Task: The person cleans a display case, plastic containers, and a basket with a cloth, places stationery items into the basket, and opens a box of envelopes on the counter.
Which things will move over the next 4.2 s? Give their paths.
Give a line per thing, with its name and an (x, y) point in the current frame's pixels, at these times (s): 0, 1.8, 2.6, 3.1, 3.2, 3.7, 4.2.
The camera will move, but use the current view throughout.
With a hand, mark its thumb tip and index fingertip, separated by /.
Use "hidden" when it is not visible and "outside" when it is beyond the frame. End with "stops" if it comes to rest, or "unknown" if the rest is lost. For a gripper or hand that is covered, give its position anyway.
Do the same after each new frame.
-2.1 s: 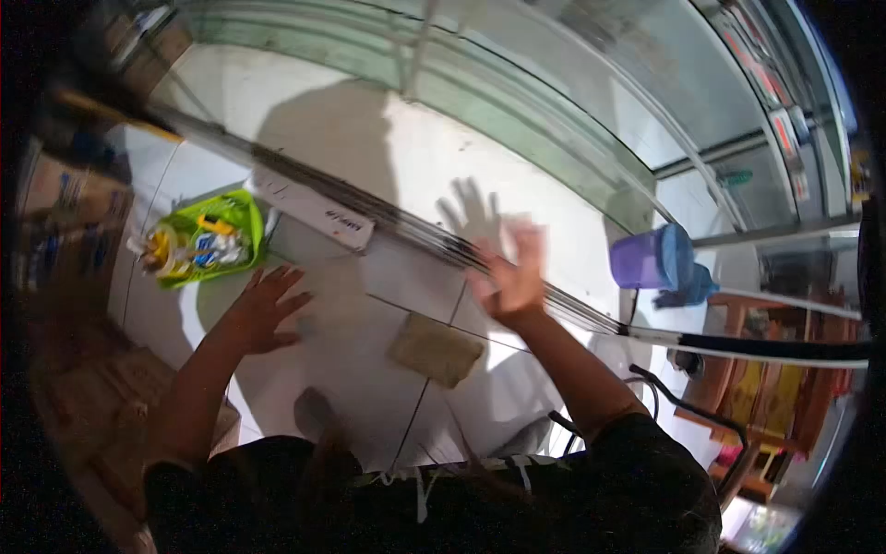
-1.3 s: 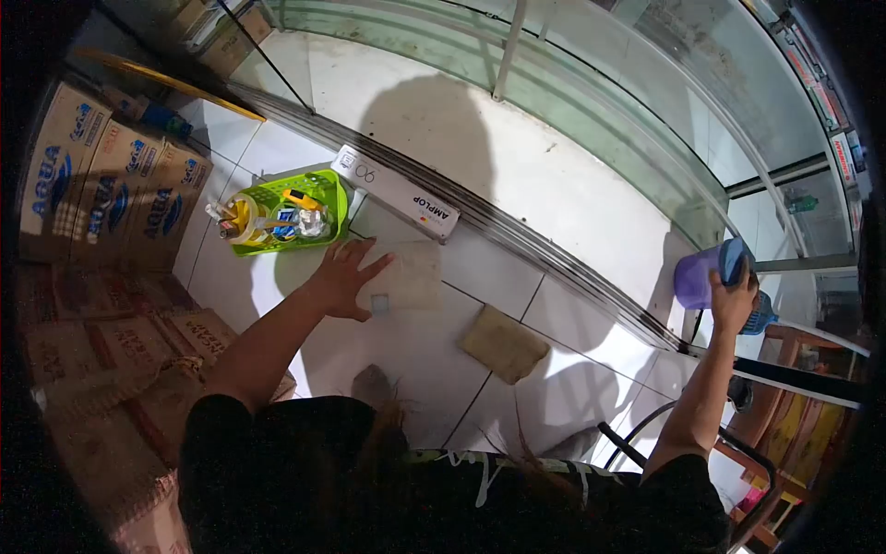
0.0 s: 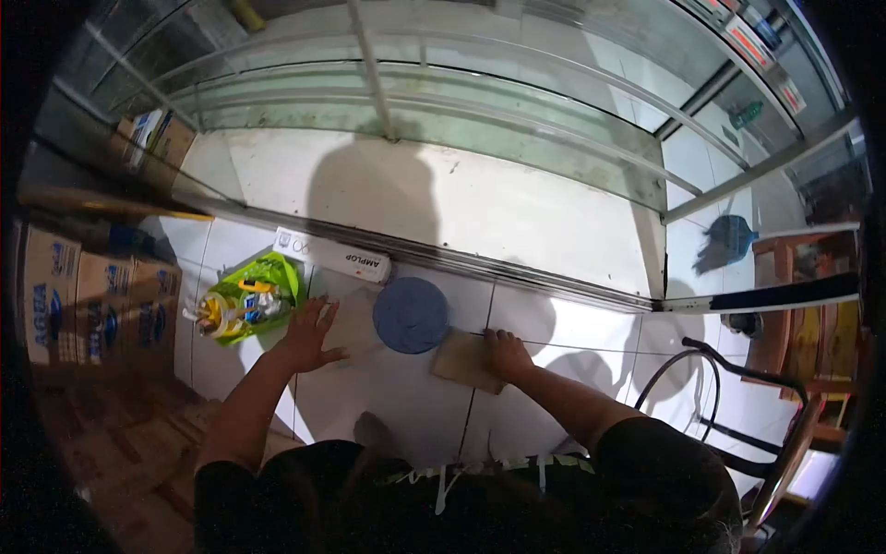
folded beige cloth: (468, 360) (458, 242) (360, 235) (466, 214) (480, 213) (352, 199) (348, 204)
left hand: (344, 358)/(334, 302) (397, 288)/(362, 229) (392, 295)/(376, 237) (398, 270)/(363, 229) (405, 267)/(378, 226) (343, 192)/(348, 198) (376, 219)/(374, 198)
right hand: (483, 358)/(488, 334) (475, 260)/(468, 233) (380, 253)/(373, 240) (478, 210)/(476, 197) (494, 208)/(490, 194) (557, 223)/(574, 207) (572, 237)/(594, 217)

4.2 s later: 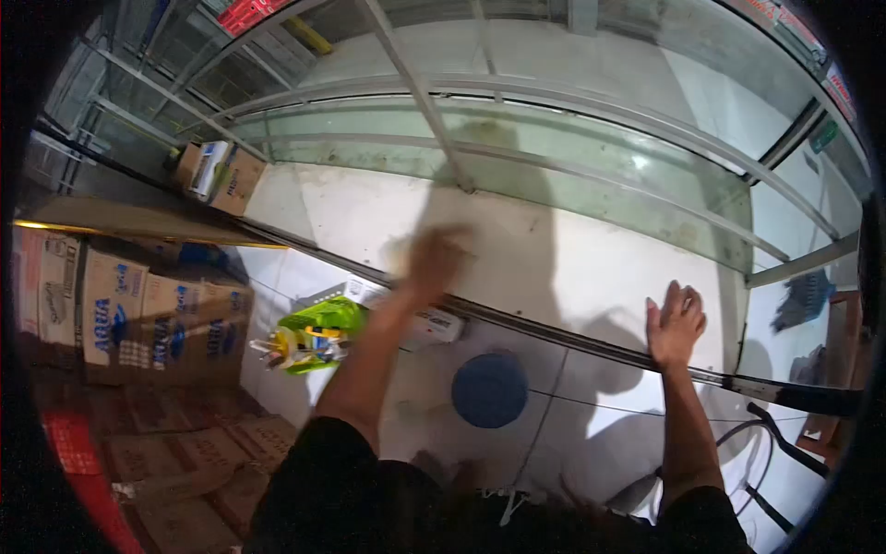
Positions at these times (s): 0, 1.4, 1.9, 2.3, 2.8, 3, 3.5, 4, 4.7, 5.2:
folded beige cloth: (422, 253) (428, 216) (502, 232) (637, 273) (387, 241) (505, 291) (632, 353) (738, 300) (658, 297) (593, 248)
left hand: (451, 272)/(450, 248) (419, 224)/(421, 218) (538, 244)/(537, 217) (615, 273)/(613, 273) (419, 263)/(410, 233) (519, 326)/(533, 294) (606, 340)/(629, 337) (472, 305)/(447, 251) unknown
right hand: (652, 306)/(678, 284) (653, 306)/(680, 285) (653, 306)/(679, 285) (657, 306)/(684, 288) (659, 303)/(688, 287) (658, 304)/(688, 287) (676, 327)/(637, 319) (718, 324)/(732, 297) (662, 316)/(662, 291) (577, 274)/(586, 248)

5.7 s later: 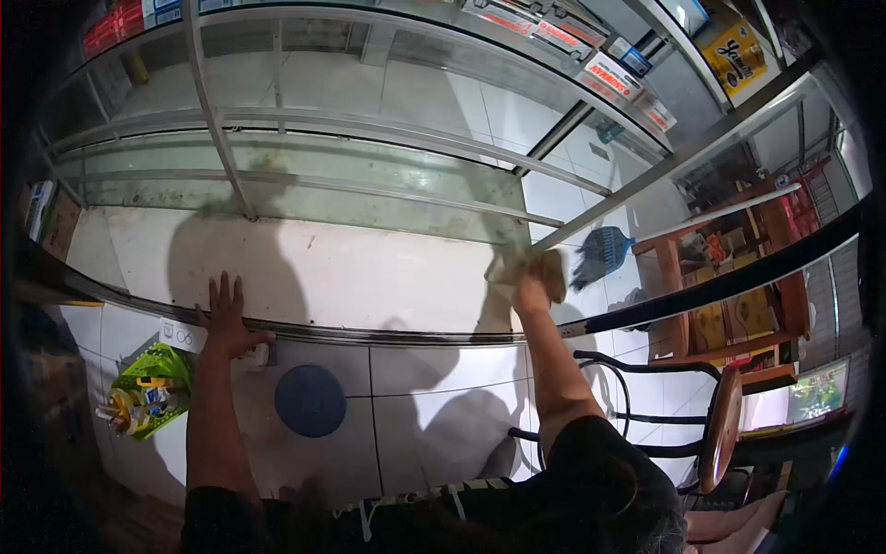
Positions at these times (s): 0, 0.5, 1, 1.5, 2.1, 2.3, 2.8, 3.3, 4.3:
folded beige cloth: (537, 274) (639, 204) (543, 312) (728, 218) (588, 237) (598, 247) (451, 256) (399, 286) (367, 328)
right hand: (508, 279)/(510, 261) (627, 236)/(623, 209) (527, 314)/(538, 299) (694, 243)/(704, 223) (586, 266)/(585, 238) (584, 267)/(589, 239) (433, 274)/(441, 258) (428, 306)/(420, 278) (403, 306)/(401, 296)

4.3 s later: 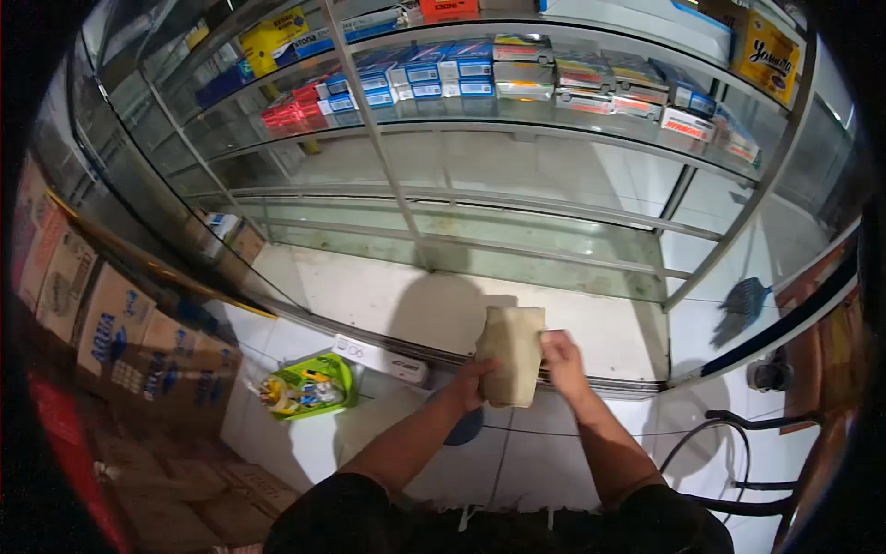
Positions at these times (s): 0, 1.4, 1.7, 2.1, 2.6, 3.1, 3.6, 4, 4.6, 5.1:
folded beige cloth: (511, 356) (532, 349) (383, 265) (503, 327) (421, 292) (402, 289) (538, 354) (418, 261) (512, 357) (415, 294)
left hand: (493, 363)/(504, 351) (513, 356)/(520, 342) (389, 276)/(389, 261) (498, 353)/(509, 339) (415, 288)/(423, 274) (416, 292)/(407, 275) (541, 367)/(555, 349) (405, 289)/(407, 277) (509, 374)/(515, 359) (394, 292)/(421, 290)
right hand: (542, 341)/(543, 334) (600, 356)/(614, 341) stops

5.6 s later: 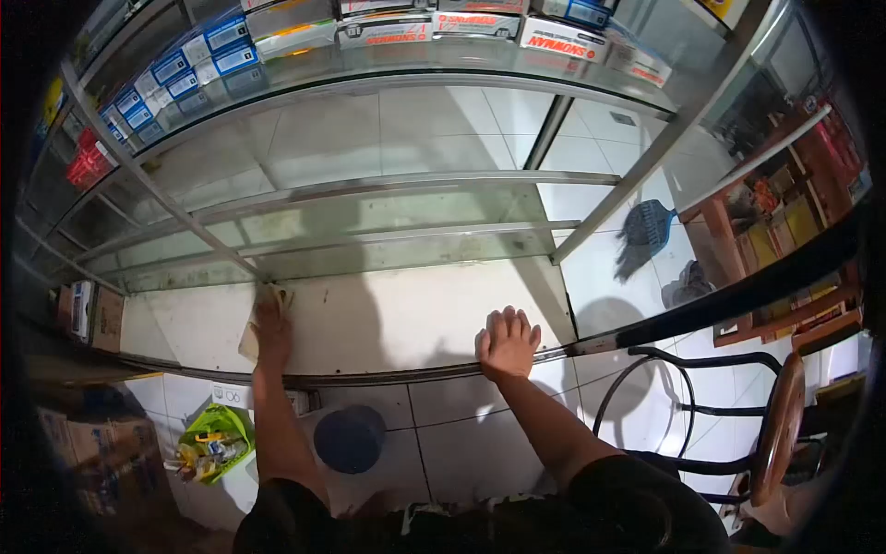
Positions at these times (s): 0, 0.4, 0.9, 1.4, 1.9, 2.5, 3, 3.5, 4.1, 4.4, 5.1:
purple plastic container with blue lid: (350, 438) (350, 438) (350, 438) (350, 438) (350, 438) (350, 438) (350, 438) (351, 435) (309, 418) (315, 424) (307, 391)
folded beige cloth: (266, 320) (338, 320) (396, 378) (396, 390) (524, 295) (405, 335) (451, 326) (406, 407) (398, 439) (417, 416) (380, 458)
left hand: (288, 322)/(272, 302) (361, 328)/(354, 302) (383, 367)/(387, 355) (368, 393)/(348, 360) (358, 413)/(331, 375) (351, 410)/(332, 373) (269, 495)/(245, 460) (343, 483)/(319, 433) (338, 482)/(234, 402) (373, 505)/(231, 415) (330, 445)/(252, 366)
right hand: (492, 336)/(504, 316) (489, 335)/(502, 314) (489, 337)/(504, 316) (403, 380)/(392, 374) (502, 304)/(517, 282) (390, 357)/(383, 331) (453, 339)/(438, 321) (409, 429)/(412, 417) (370, 440)/(345, 395) (383, 436)/(362, 348) (364, 487)/(339, 463)

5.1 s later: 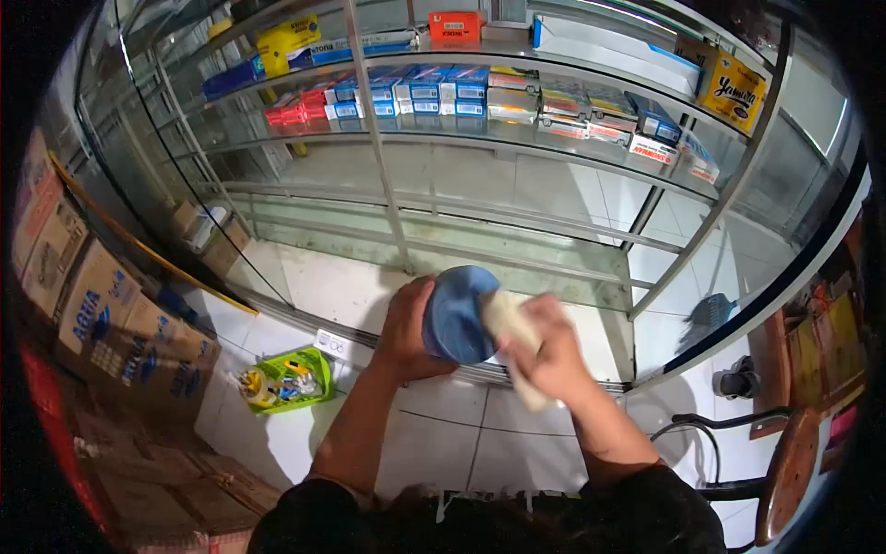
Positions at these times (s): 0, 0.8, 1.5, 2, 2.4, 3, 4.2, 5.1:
purple plastic container with blue lid: (461, 317) (449, 316) (459, 322) (441, 311) (401, 289) (416, 307) (431, 303) (425, 302)
folded beige cloth: (516, 343) (495, 375) (476, 345) (467, 380) (445, 422) (445, 358) (534, 314) (472, 344)
left hand: (463, 356)/(442, 281) (464, 351)/(441, 286) (469, 358)/(450, 295) (461, 346)/(417, 280) (374, 302)/(383, 271) (374, 310)/(405, 283) (405, 314)/(408, 283) (409, 316)/(408, 280)
right hand: (494, 368)/(487, 344) (496, 368)/(491, 347) (485, 358)/(480, 330) (479, 400)/(455, 373) (481, 422)/(455, 402) (477, 373)/(450, 357) (545, 323)/(546, 312) (487, 380)/(468, 349)

